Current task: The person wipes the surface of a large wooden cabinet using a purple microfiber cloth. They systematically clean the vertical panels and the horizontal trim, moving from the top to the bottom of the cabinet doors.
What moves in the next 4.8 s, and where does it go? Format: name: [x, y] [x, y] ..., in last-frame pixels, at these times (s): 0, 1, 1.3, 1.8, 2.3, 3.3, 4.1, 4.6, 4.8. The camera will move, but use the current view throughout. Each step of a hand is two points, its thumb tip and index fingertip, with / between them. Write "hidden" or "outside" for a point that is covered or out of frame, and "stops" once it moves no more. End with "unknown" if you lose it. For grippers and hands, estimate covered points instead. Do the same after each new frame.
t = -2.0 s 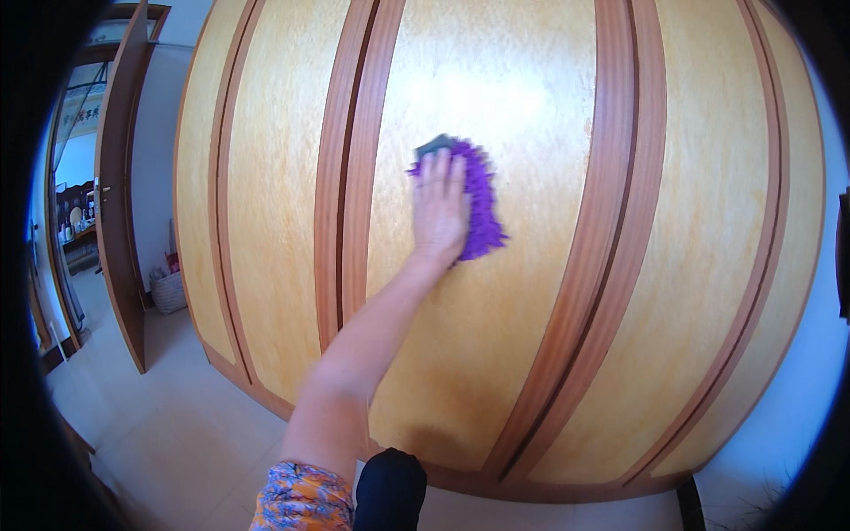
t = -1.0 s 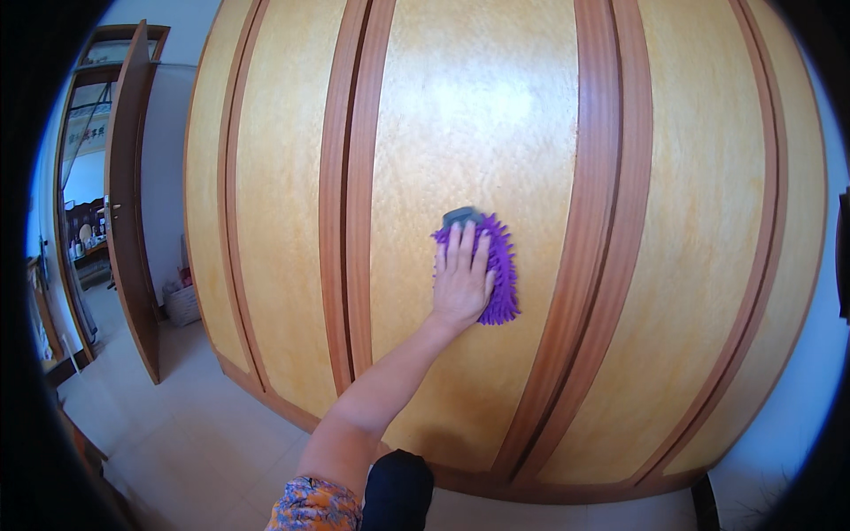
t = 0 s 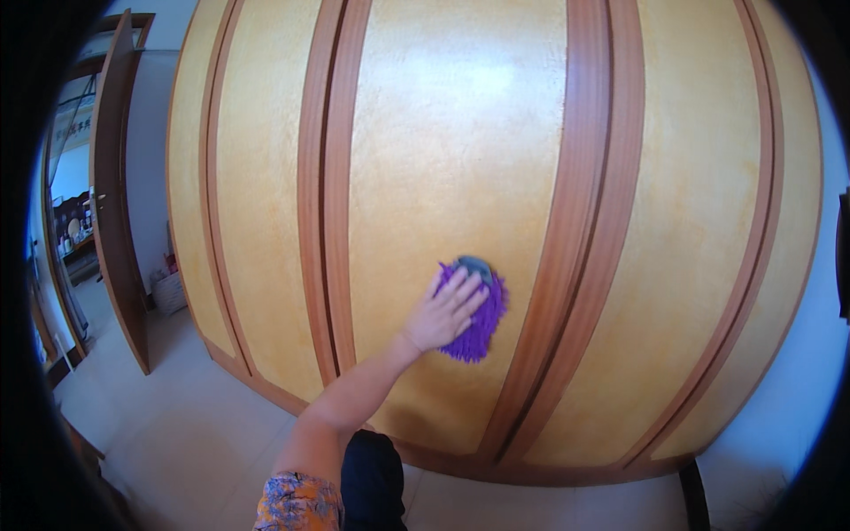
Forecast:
purple microfiber cloth: [470, 309] [343, 227] [346, 305] [345, 272] [386, 381] [536, 330] [480, 227] [465, 168] [537, 138]
left hand: [470, 319]/[484, 290] [345, 219]/[330, 192] [351, 302]/[331, 279] [348, 263]/[325, 240] [375, 371]/[372, 358] [406, 423]/[407, 415] [412, 439]/[414, 432] [418, 445]/[421, 440] [417, 447]/[421, 440]
right hand: outside [495, 520]/[493, 506] [504, 521]/[502, 506] [502, 518]/[503, 512] [464, 471]/[463, 452] [526, 352]/[529, 333] [499, 247]/[484, 226] [467, 188]/[457, 161] [550, 158]/[541, 133]

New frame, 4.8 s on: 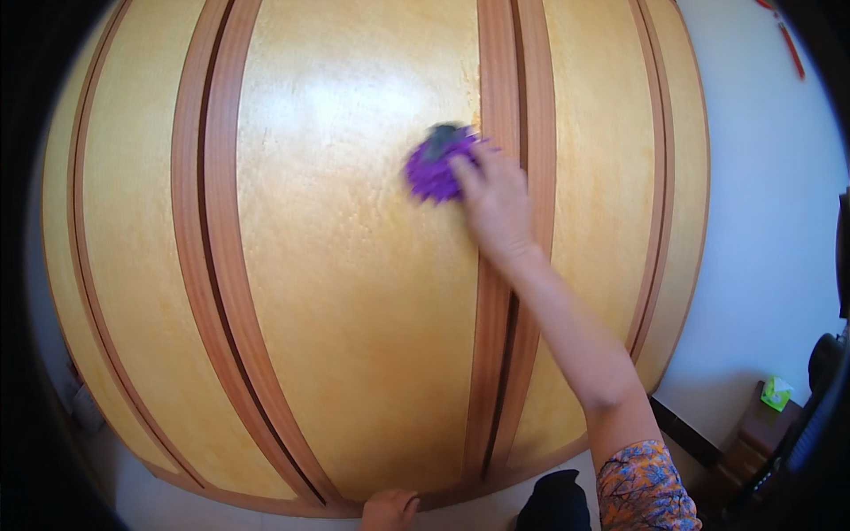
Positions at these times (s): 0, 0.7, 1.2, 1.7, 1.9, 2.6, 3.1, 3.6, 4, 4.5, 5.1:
purple microfiber cloth: [452, 165] [515, 340] [527, 349] [509, 312] [513, 390] [421, 371] [401, 262] [392, 232] [262, 315] [358, 163] [365, 126]
left hand: [418, 502]/[417, 495] [409, 507]/[405, 503] [416, 512]/[414, 506] [413, 517]/[409, 513] [417, 513]/[412, 512] [415, 510]/[408, 508] [409, 510]/[405, 506] [405, 512]/[400, 508] stops
right hand: [468, 184]/[456, 158] [526, 347]/[527, 326] [534, 367]/[535, 350] [510, 337]/[522, 314] [510, 406]/[522, 387] [429, 387]/[424, 376] [408, 290]/[409, 262] [417, 252]/[401, 221] [274, 326]/[252, 316] [364, 186]/[348, 157] [363, 152]/[355, 117]

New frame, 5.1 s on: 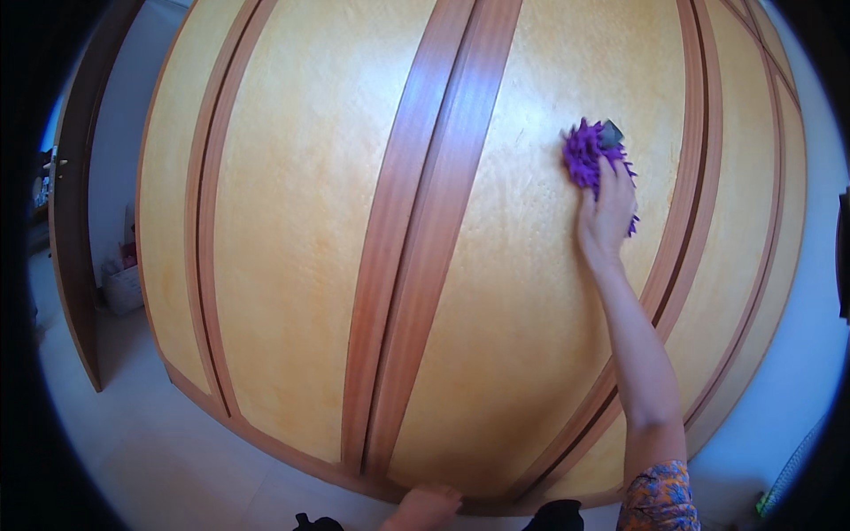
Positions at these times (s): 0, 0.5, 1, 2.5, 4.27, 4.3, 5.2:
purple microfiber cloth: [596, 166] [598, 214] [500, 348] [554, 349] [526, 476] [510, 482] [409, 501]
left hand: [461, 507]/[456, 501] [463, 510]/[458, 503] [462, 508]/[456, 505] [442, 515]/[440, 512] [442, 525]/[444, 515] [443, 525]/[445, 515] outside/[443, 518]
right hand: [585, 186]/[594, 156] [596, 237]/[600, 208] [510, 363]/[492, 349] [550, 372]/[554, 348] [513, 478]/[528, 471] [504, 481]/[518, 478] [414, 495]/[410, 492]

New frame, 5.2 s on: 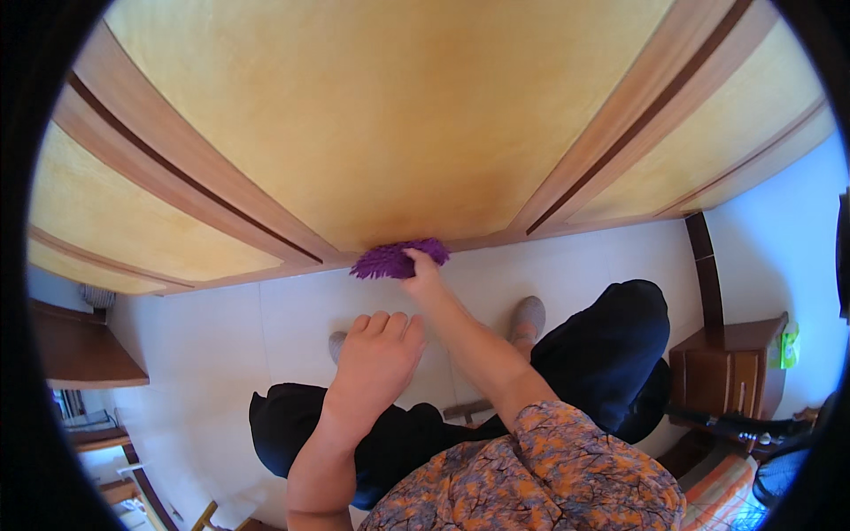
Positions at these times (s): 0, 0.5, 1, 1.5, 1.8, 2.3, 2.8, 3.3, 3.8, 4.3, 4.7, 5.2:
purple microfiber cloth: [400, 259] [456, 258] [440, 258] [415, 238] [479, 203] [663, 129] [632, 161] [652, 121] outside hidden [731, 1] hidden
left hand: [415, 348]/[414, 326] [414, 366]/[422, 338] [414, 364]/[420, 335] [416, 340]/[415, 320] [416, 337]/[413, 317] [405, 330]/[401, 308] [416, 327]/[407, 310] [422, 322]/[411, 308] [429, 317]/[417, 303] [429, 317]/[418, 302] [436, 308]/[429, 294] [432, 312]/[422, 293]
right hand: [402, 250]/[398, 244] [459, 244]/[449, 236] [448, 246]/[439, 238] [441, 215]/[430, 209] [474, 192]/[497, 179] [646, 126]/[655, 120] [644, 150]/[633, 144] [638, 130]/[657, 110] unknown

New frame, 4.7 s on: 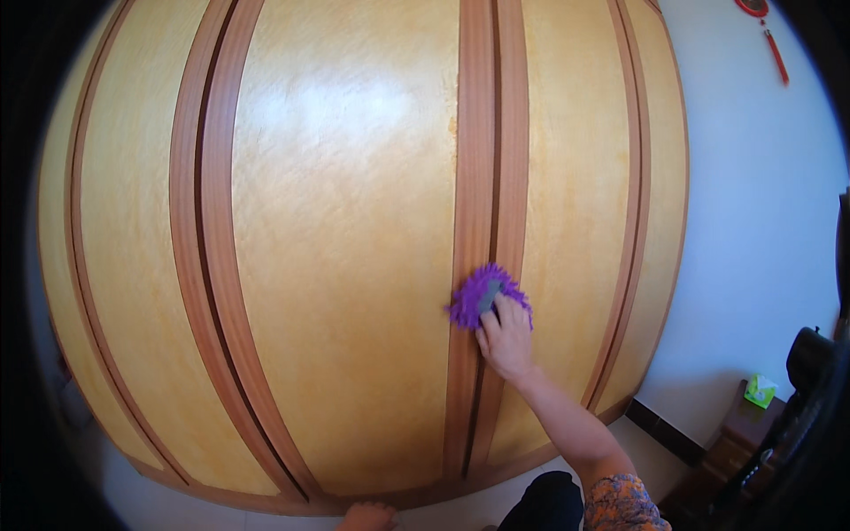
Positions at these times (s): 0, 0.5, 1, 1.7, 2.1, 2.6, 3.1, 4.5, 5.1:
purple microfiber cloth: [489, 299] [490, 235] [549, 240] [549, 303] [528, 366] [507, 363] [534, 337] [543, 381] [548, 380]
left hand: [394, 523]/[388, 516] [391, 526]/[383, 515] [396, 529]/[389, 519] outside outside outside outside outside outside
right hand: [482, 324]/[483, 304] [470, 263]/[482, 236] [528, 253]/[543, 237] [531, 325]/[542, 307] [521, 380]/[525, 363] [504, 386]/[503, 367] [522, 361]/[528, 341] [536, 391]/[538, 378] [545, 392]/[545, 381]

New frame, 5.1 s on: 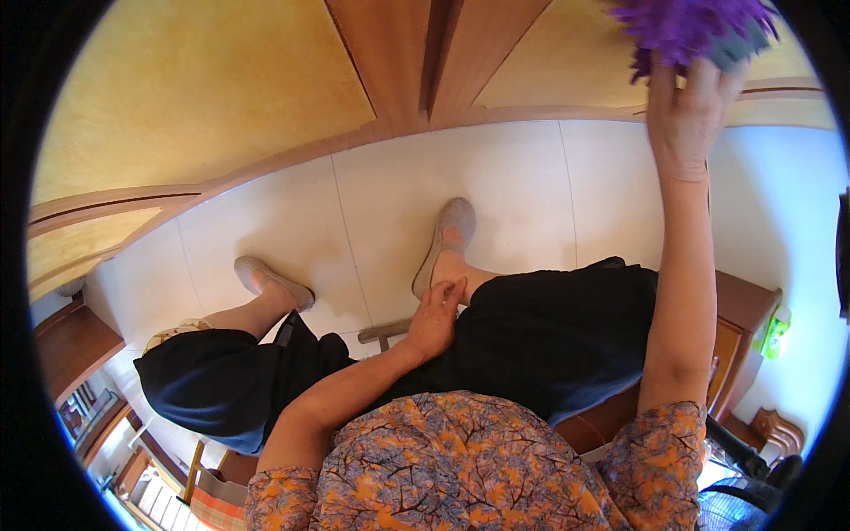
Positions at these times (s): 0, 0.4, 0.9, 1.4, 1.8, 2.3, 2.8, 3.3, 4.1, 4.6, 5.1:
purple microfiber cloth: [693, 28] [720, 24] [743, 23] [739, 28] [640, 15] [705, 16] [701, 24] [706, 13] outside hidden hidden
left hand: [450, 314]/[461, 280] [448, 302]/[457, 268] [449, 311]/[461, 275] [445, 314]/[456, 280] [435, 471]/[496, 445] [447, 314]/[470, 281] [436, 316]/[443, 275] [448, 298]/[457, 263] [452, 286]/[453, 246] [352, 234]/[332, 209] [253, 264]/[207, 248]
right hand: [667, 42]/[686, 24] [700, 17]/[729, 0] [715, 9]/outside [698, 28]/[729, 16] [625, 39]/[629, 5] [660, 14]/outside [668, 32]/[686, 6] [666, 8]/outside outside unknown

